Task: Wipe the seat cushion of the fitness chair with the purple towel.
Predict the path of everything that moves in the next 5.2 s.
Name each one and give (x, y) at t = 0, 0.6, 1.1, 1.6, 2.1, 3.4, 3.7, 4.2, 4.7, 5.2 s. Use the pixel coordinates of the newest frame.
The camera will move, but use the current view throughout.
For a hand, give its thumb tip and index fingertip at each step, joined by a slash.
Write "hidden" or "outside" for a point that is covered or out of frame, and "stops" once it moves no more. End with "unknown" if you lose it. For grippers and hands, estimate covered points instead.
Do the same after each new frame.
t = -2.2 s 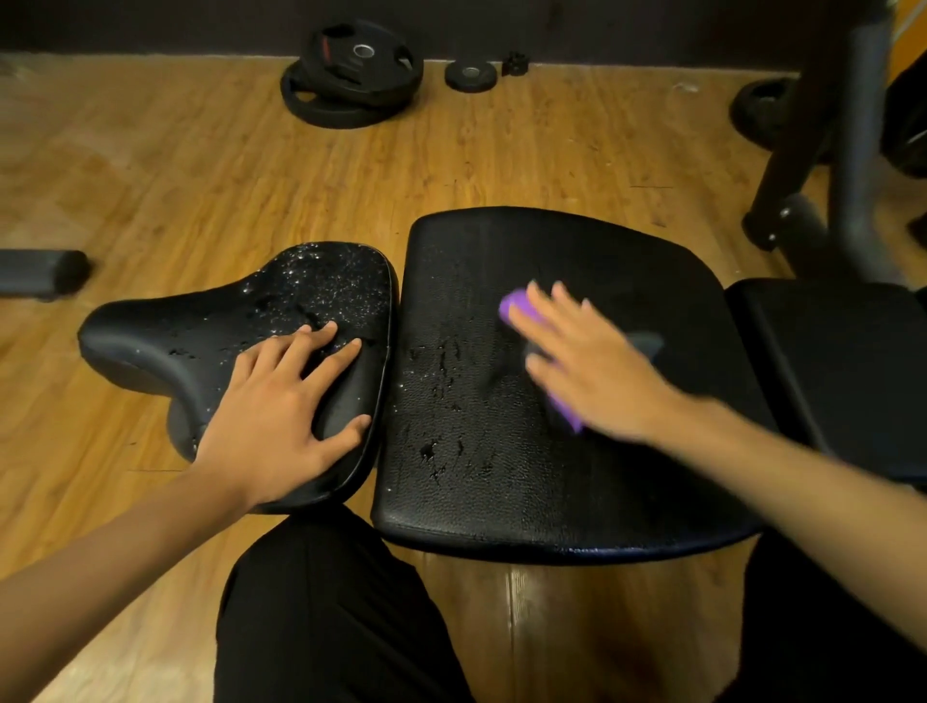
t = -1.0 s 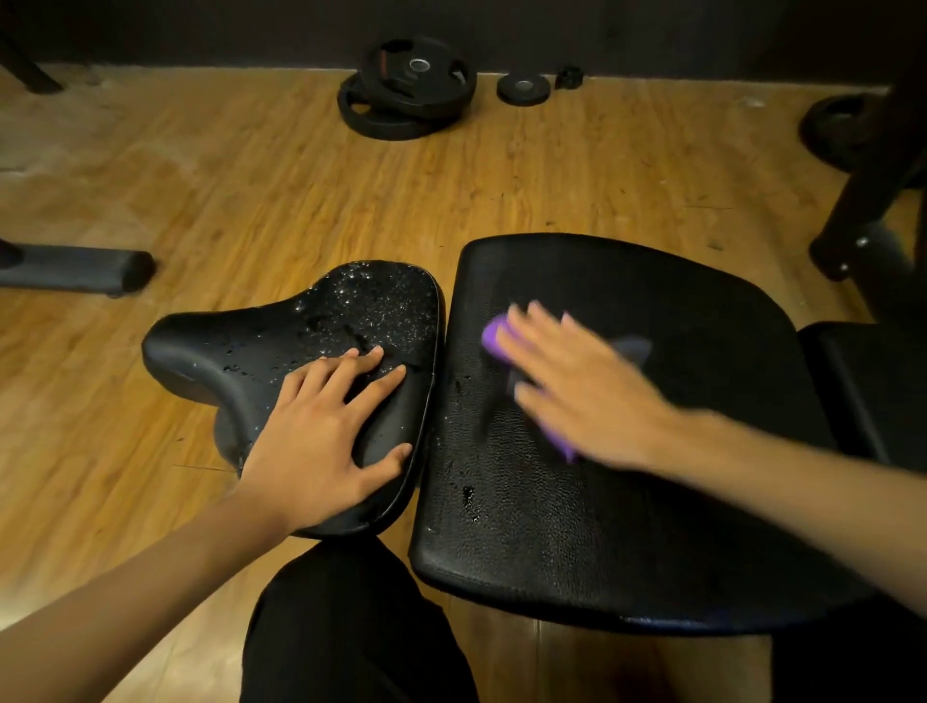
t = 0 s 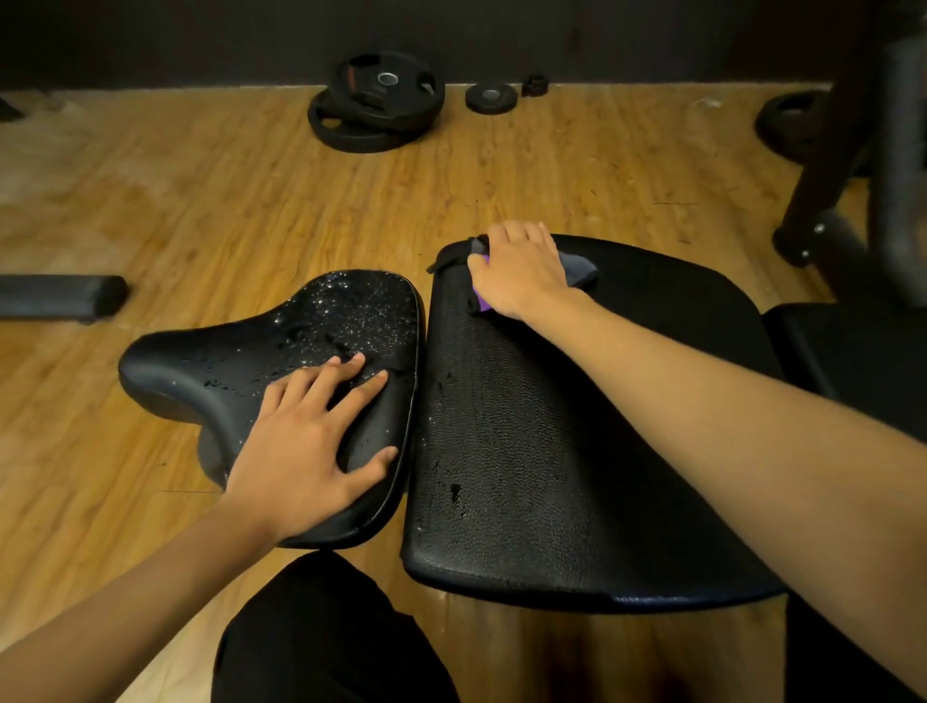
purple and gray towel: (500, 275) (497, 264) (492, 284) (486, 254) (470, 255) (474, 268) (468, 285) (462, 389) (464, 432) (449, 482)
left hand: (392, 448)/(379, 382) (391, 447)/(379, 379) (390, 443)/(378, 379) (390, 442)/(375, 378) (387, 441)/(373, 378) (389, 443)/(375, 378) (387, 445)/(373, 379) (389, 446)/(375, 378) (390, 444)/(376, 375) (383, 429)/(377, 373)
right hand: (479, 253)/(494, 235) (472, 273)/(482, 239) (460, 294)/(476, 249) (448, 257)/(463, 235) (431, 264)/(442, 230) (439, 281)/(467, 247) (433, 305)/(455, 247) (445, 417)/(430, 353) (438, 487)/(412, 409) (411, 543)/(395, 455)

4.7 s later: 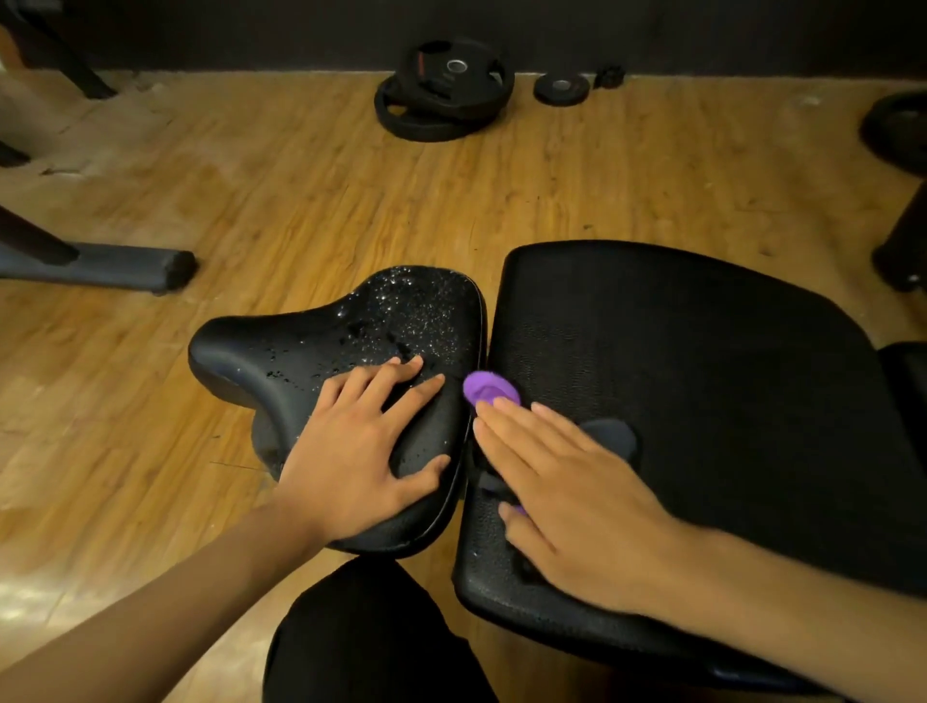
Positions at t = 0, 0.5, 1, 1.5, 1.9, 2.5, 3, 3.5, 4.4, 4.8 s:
purple and gray towel: (529, 454) (510, 508) (512, 544) (494, 544) (534, 573) (495, 530) (503, 542) (535, 361) (494, 409) (504, 310)
left hand: (446, 455)/(435, 380) (441, 439)/(437, 378) (433, 438)/(437, 377) (431, 441)/(438, 383) (431, 443)/(438, 382) (433, 447)/(437, 384) (435, 448)/(437, 384) (434, 444)/(435, 385) (438, 450)/(433, 386) (435, 453)/(431, 386)
right hand: (498, 512)/(473, 422) (467, 570)/(453, 470) (449, 596)/(480, 487) (441, 605)/(465, 488) (497, 614)/(511, 495) (447, 551)/(473, 461) (448, 589)/(490, 477) (503, 361)/(543, 297) (461, 416)/(484, 375) (470, 311)/(492, 280)

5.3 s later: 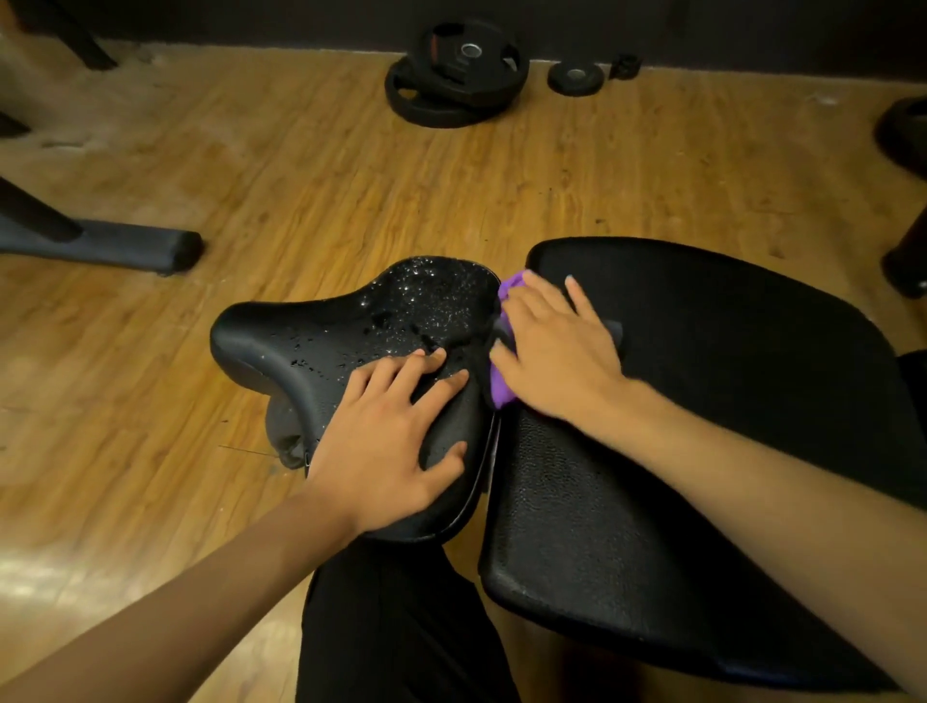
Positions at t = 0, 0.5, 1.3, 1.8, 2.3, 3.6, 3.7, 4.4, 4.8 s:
purple and gray towel: (524, 338) (528, 406) (536, 299) (541, 334) (538, 364) (526, 581) (536, 509) (537, 511) (544, 430)
right hand: (494, 343)/(510, 307) (502, 423)/(507, 391) (515, 297)/(525, 277) (521, 334)/(523, 308) (522, 373)/(527, 346) (521, 595)/(483, 575) (529, 519)/(490, 503) (516, 513)/(490, 483) (542, 437)/(515, 413)

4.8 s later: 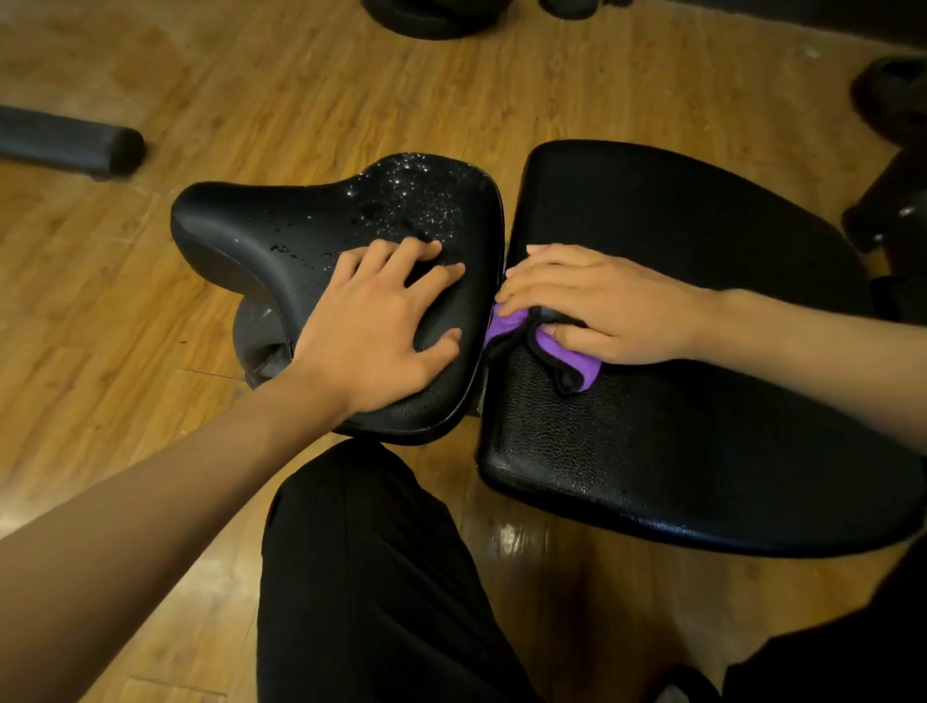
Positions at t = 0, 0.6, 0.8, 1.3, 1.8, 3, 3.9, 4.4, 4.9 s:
purple and gray towel: (543, 330) (551, 267) (580, 316) (563, 204) (672, 161) (655, 162) (736, 185) (617, 158) (620, 165)
left hand: (457, 331)/(451, 270) (461, 329)/(451, 274) (471, 329)/(453, 275) (485, 300)/(471, 244) (484, 298)/(471, 241) (483, 299)/(471, 242) (488, 298)/(470, 242) stops
right hand: (542, 335)/(512, 316) (507, 273)/(519, 219) (553, 320)/(567, 265) (513, 235)/(509, 173) (657, 131)/(669, 172) (627, 137)/(646, 166) (698, 159)/(724, 126) (583, 136)/(595, 83) (566, 123)/(582, 140)

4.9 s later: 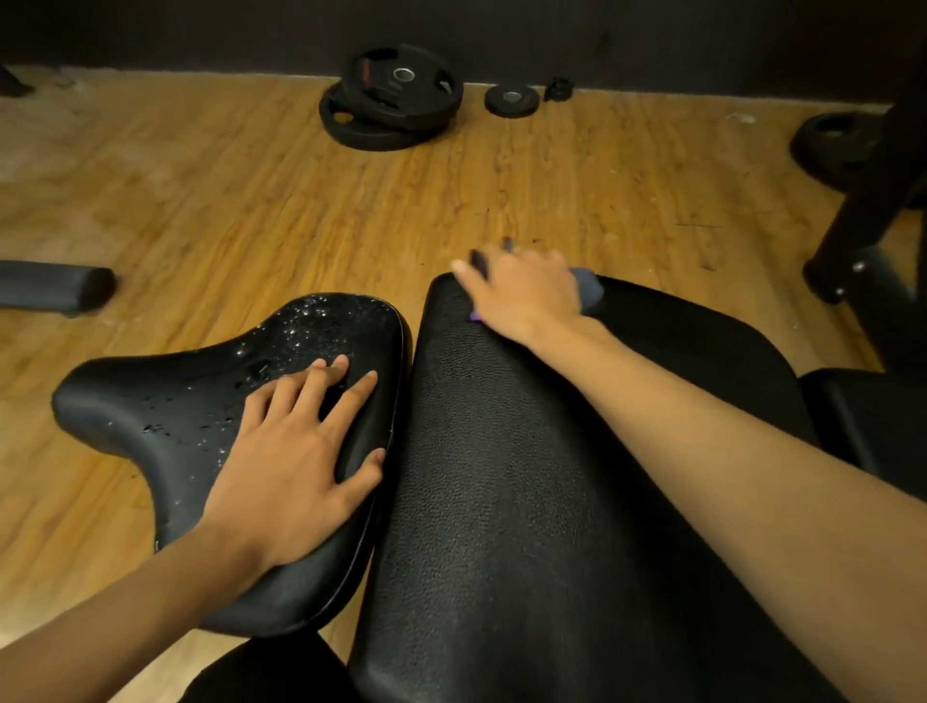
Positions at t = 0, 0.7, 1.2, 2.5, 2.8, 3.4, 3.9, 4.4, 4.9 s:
purple and gray towel: (521, 284) (625, 303) (489, 288) (712, 323) (467, 287) (703, 326) (501, 276) (584, 285) (483, 272)
right hand: (455, 257)/(484, 262) (603, 277)/(622, 299) (454, 260)/(460, 272) (693, 278)/(699, 323) (413, 256)/(440, 303) (705, 295)/(695, 318) (429, 265)/(448, 275) (529, 248)/(530, 266) (405, 264)/(421, 266)

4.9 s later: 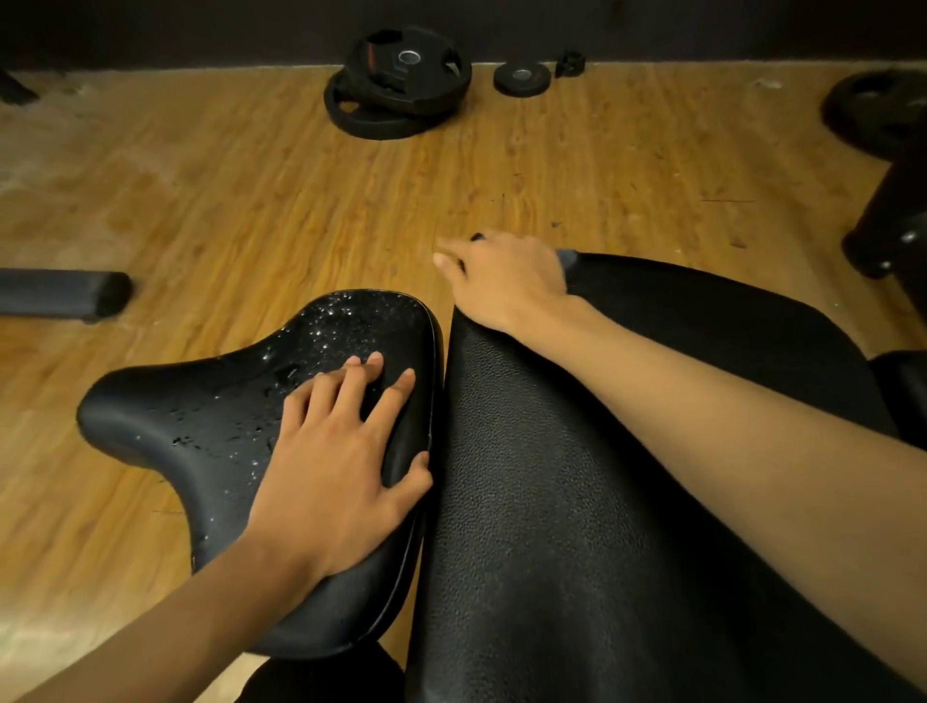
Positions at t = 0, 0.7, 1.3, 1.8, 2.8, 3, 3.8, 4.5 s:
purple and gray towel: (517, 261) (568, 273) (633, 261) (710, 288) (704, 285) (545, 258) (559, 250) (567, 253)
left hand: (423, 455)/(400, 382) (422, 451)/(403, 379) (420, 450)/(401, 379) (422, 449)/(404, 379) (424, 448)/(406, 376) (436, 443)/(414, 376) (451, 441)/(421, 382) (446, 445)/(416, 380)
right hand: (434, 255)/(449, 257) (520, 255)/(522, 252) (575, 244)/(571, 244) (675, 255)/(677, 295) (649, 231)/(642, 265) (477, 241)/(489, 271) (503, 242)/(502, 264) (511, 244)/(506, 265)

